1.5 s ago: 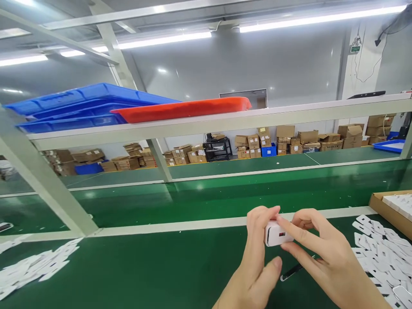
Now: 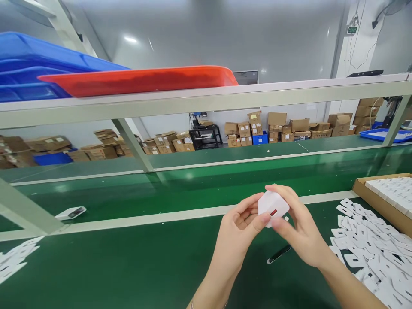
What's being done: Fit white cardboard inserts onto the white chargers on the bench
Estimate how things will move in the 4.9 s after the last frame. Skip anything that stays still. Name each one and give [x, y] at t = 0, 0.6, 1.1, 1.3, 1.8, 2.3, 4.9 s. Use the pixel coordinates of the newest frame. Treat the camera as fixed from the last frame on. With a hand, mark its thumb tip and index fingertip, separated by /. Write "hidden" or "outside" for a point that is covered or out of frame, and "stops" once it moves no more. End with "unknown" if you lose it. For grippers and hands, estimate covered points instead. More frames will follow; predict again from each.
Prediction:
white slotted insert: [274, 212] [274, 210] [282, 219] [285, 223] [278, 215] [272, 214] hidden
left hand: [270, 208]/[265, 195] [262, 198]/[269, 198] [283, 219]/[274, 197] [285, 225]/[275, 197] [278, 220]/[270, 196] [272, 213]/[272, 195] unknown
right hand: [273, 212]/[264, 191] [284, 197]/[267, 184] [276, 207]/[267, 194] [295, 189]/[275, 186] [289, 210]/[274, 190] [280, 214]/[269, 193] outside

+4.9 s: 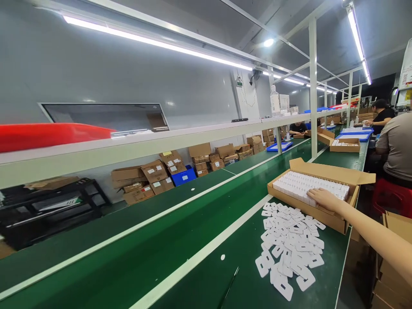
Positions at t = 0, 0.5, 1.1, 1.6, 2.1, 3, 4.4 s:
white slotted insert: hidden hidden [219, 236] [117, 306] [146, 289] [140, 300] hidden
right hand: [311, 201]/[309, 196] [300, 227]/[302, 224] [228, 234]/[216, 242] [183, 269]/[104, 302] [152, 285]/[177, 297] [147, 293]/[176, 305] [155, 272]/[157, 262]

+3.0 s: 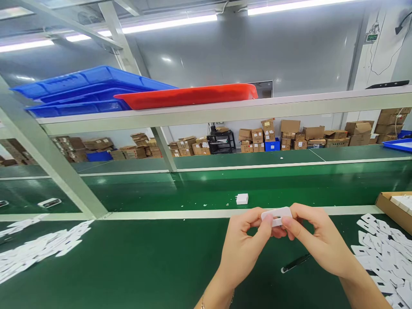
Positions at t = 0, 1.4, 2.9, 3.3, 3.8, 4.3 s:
white USB charger: [242, 199] [264, 199] [277, 216] [286, 231] [277, 235] [255, 219]
white slotted insert: [276, 216] [119, 222] hidden hidden hidden hidden
white slotted insert: hidden hidden hidden hidden [387, 233] [281, 219]
left hand: [274, 213]/[286, 228] [132, 208]/[144, 195] [297, 231]/[287, 211] [298, 241]/[299, 223] [288, 243]/[292, 223] [261, 231]/[265, 206]
right hand: [282, 216]/[294, 240] [261, 199]/[262, 194] outside outside [392, 239]/[373, 223] [286, 228]/[275, 204]

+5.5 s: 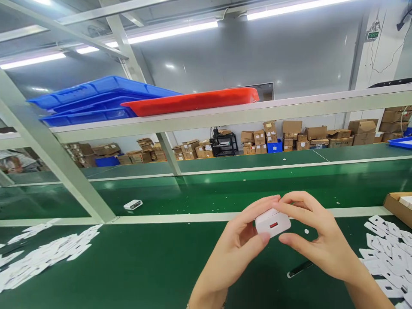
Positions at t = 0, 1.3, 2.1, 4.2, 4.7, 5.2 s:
white USB charger: [272, 221] [284, 208] [277, 209] outside outside hidden
white slotted insert: [274, 225] [289, 224] [278, 213] hidden hidden hidden
left hand: [274, 231]/[280, 203] [286, 226]/[275, 198] [271, 209]/[272, 197] unknown
right hand: [277, 235]/[267, 210] [297, 215]/[282, 208] [291, 208]/[275, 200] outside outside outside

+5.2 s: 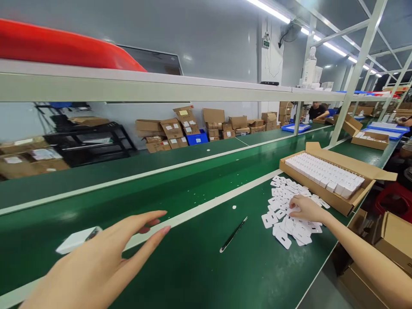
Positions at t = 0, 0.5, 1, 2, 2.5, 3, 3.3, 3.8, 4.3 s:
white USB charger: [79, 240] [79, 240] [79, 240] [79, 240] [79, 240] [79, 240] [79, 240] [174, 192] [212, 173]
white slotted insert: hidden [288, 207] [185, 211] [160, 212] [172, 206] [172, 205] [179, 206] [227, 156] [233, 151]
right hand: [291, 213]/[291, 210] [285, 209]/[284, 206] [195, 216]/[168, 204] [167, 205]/[186, 223] [171, 200]/[195, 215] [194, 179]/[190, 195] [181, 206]/[165, 197] [225, 163]/[218, 148] [234, 154]/[225, 148]

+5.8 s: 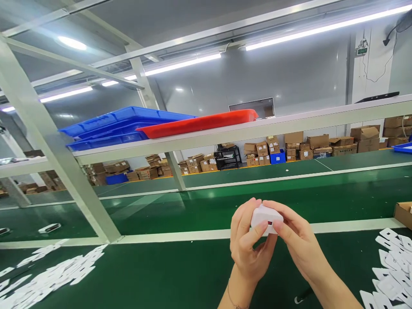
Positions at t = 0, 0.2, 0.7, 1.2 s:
white USB charger: [267, 219] [282, 208] [284, 216] [286, 213]
white slotted insert: [268, 223] [285, 218] [287, 233] [289, 224]
left hand: [274, 224]/[270, 225] [273, 221]/[263, 198] [283, 236]/[274, 200] [282, 218]/[275, 201]
right hand: [274, 219]/[265, 204] [286, 216]/[279, 194] [297, 228]/[283, 212] [297, 215]/[285, 212]

